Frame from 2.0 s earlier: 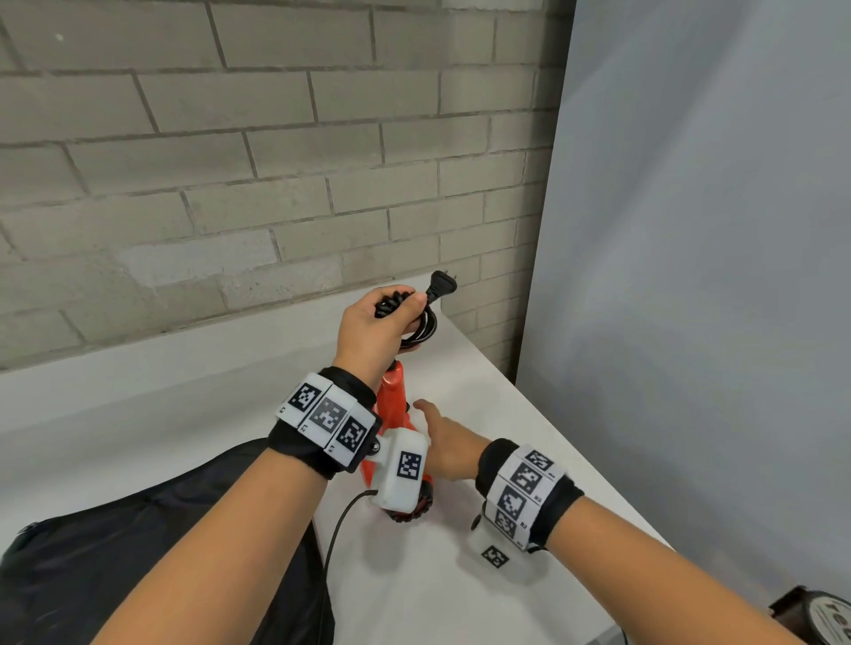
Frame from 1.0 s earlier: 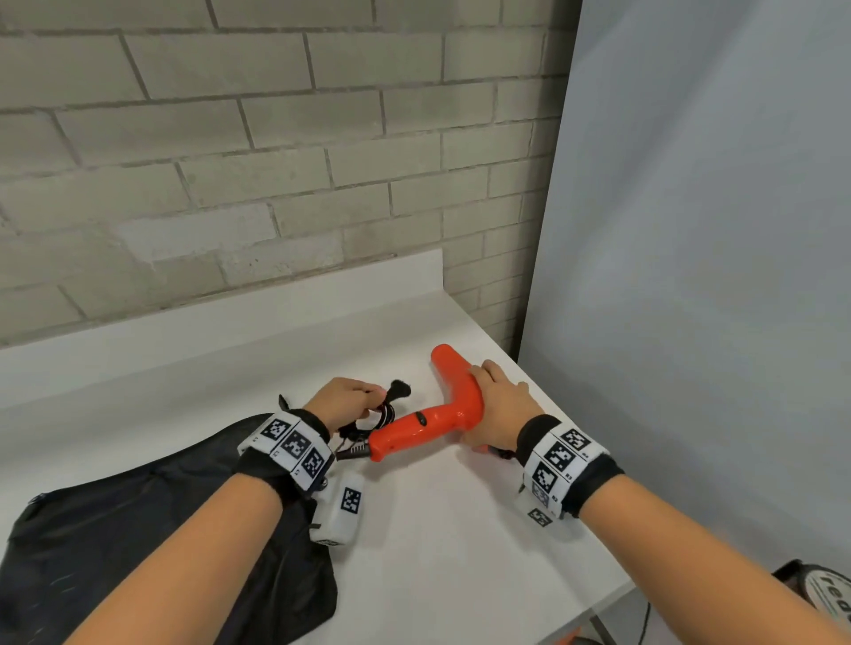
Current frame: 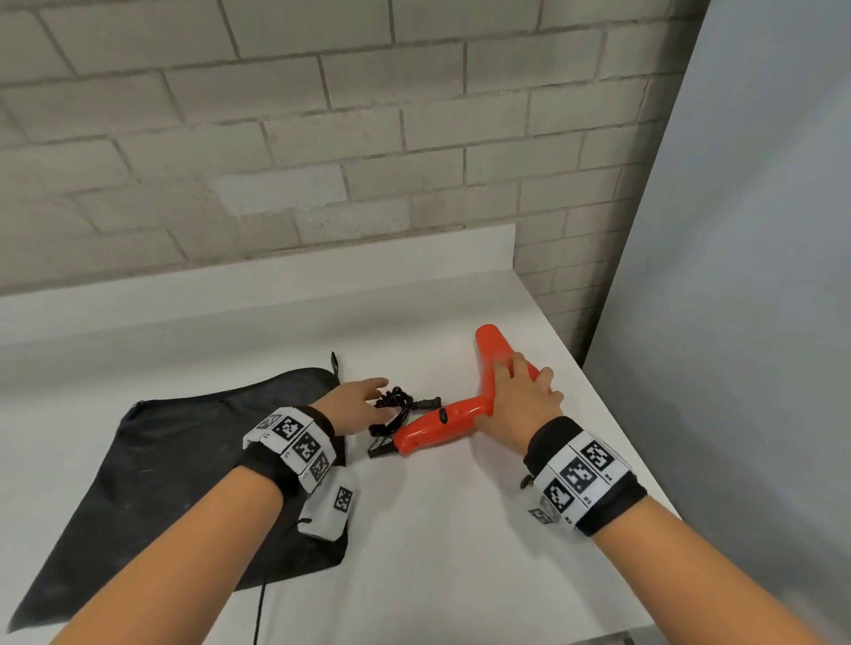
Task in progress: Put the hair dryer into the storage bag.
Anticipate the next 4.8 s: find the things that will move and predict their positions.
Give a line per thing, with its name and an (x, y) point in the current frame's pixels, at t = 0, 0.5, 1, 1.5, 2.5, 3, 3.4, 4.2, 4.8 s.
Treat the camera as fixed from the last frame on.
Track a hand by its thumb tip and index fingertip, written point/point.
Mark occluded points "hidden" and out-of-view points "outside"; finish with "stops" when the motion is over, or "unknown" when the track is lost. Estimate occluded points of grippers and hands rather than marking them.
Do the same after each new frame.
black zippered storage bag: (193, 485) (193, 485) (201, 420) (258, 398) (262, 369) (318, 404) (307, 394) (272, 368) (276, 386)
left hand: (395, 412)/(388, 382) (285, 396)/(282, 358) (280, 324)/(294, 322) (297, 351)/(305, 360) (257, 342)/(242, 347) (281, 467)/(308, 390) (278, 435)/(280, 393) (275, 402)/(246, 345) (287, 421)/(245, 369)
right hand: (479, 418)/(495, 361) (341, 407)/(354, 374) (309, 353)/(309, 343) (382, 344)/(357, 336) (393, 378)/(339, 361) (423, 367)/(423, 354) (398, 384)/(396, 346) (381, 368)/(378, 321) (391, 371)/(387, 344)

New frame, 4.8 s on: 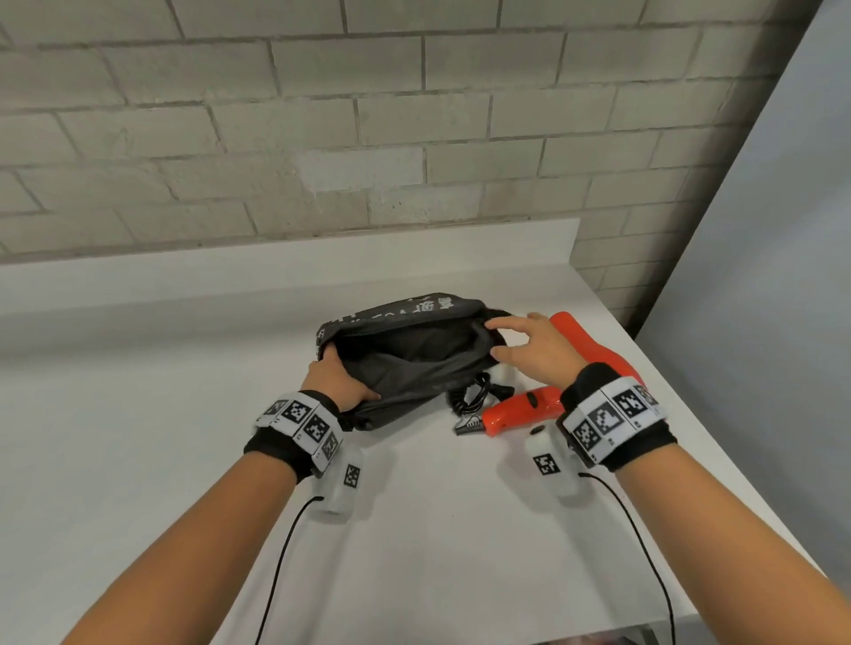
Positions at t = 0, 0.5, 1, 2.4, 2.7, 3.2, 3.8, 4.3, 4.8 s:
orange hair dryer: (594, 363) (598, 375) (614, 345) (509, 283) (495, 286) (491, 294) (492, 298) (506, 307) (516, 304)
black zippered storage bag: (410, 356) (412, 357) (417, 362) (441, 368) (445, 367) (445, 361) (456, 356) (486, 349) (497, 357)
left hand: (378, 395)/(332, 344) (386, 388)/(366, 350) (377, 389)/(367, 352) (366, 316)/(381, 297) (368, 304)/(397, 282) (383, 269)/(410, 245) (418, 254)/(436, 231) (497, 289)/(504, 239) (521, 338)/(537, 253)
right hand: (494, 351)/(485, 325) (528, 397)/(541, 375) (537, 356)/(560, 353) (512, 378)/(501, 356) (516, 377)/(493, 358) (510, 381)/(484, 350) (518, 380)/(488, 357) (502, 377)/(473, 356) (501, 387)/(466, 349)

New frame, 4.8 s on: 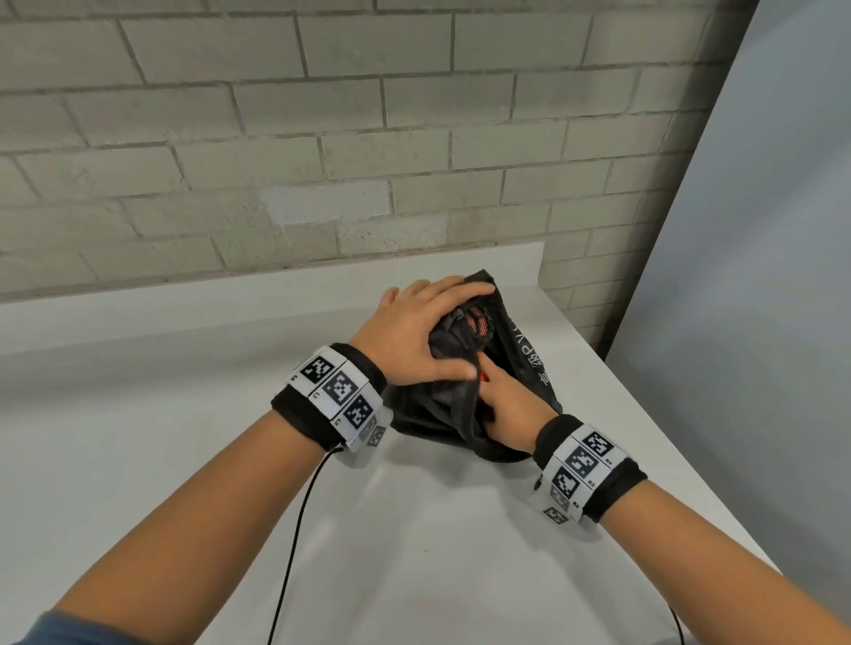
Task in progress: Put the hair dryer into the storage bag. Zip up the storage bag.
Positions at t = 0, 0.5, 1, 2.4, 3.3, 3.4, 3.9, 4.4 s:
orange hair dryer: (475, 332) (430, 338) (409, 331) hidden hidden hidden hidden hidden
black zippered storage bag: (459, 386) (454, 379) (470, 367) (442, 366) (410, 369) (408, 373) (414, 375) (400, 379)
left hand: (480, 366)/(492, 282) (423, 353)/(421, 263) (418, 373)/(413, 300) (365, 294)/(366, 299) (351, 325)/(349, 306) (356, 323)/(350, 305) (372, 326)/(358, 305) (339, 303)/(350, 297)
right hand: (471, 414)/(434, 377) (502, 382)/(506, 375) (541, 314)/(530, 274) (522, 289)/(506, 283) (415, 297)/(397, 285) (374, 316)/(358, 291) (365, 320)/(355, 316) (376, 314)/(364, 322)

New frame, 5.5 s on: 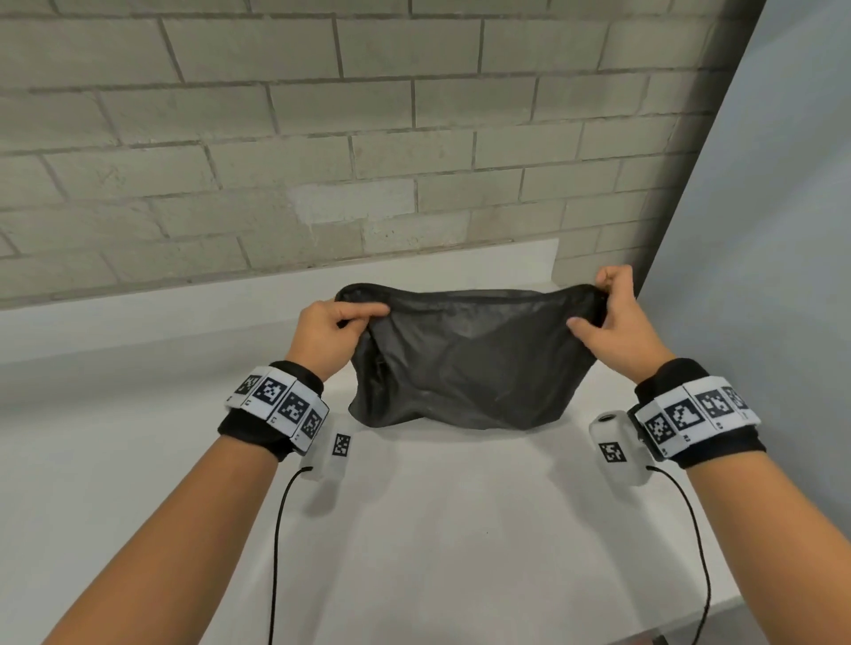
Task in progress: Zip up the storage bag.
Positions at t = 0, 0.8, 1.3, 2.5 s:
black zippered storage bag: (468, 356) (461, 351) (425, 343) (423, 325)
left hand: (372, 317)/(386, 292) (340, 337)/(359, 314) (323, 319)/(342, 302) (362, 319)/(359, 305)
right hand: (573, 310)/(589, 290) (589, 276)/(570, 293) (513, 271)/(495, 275) (484, 292)/(475, 285)

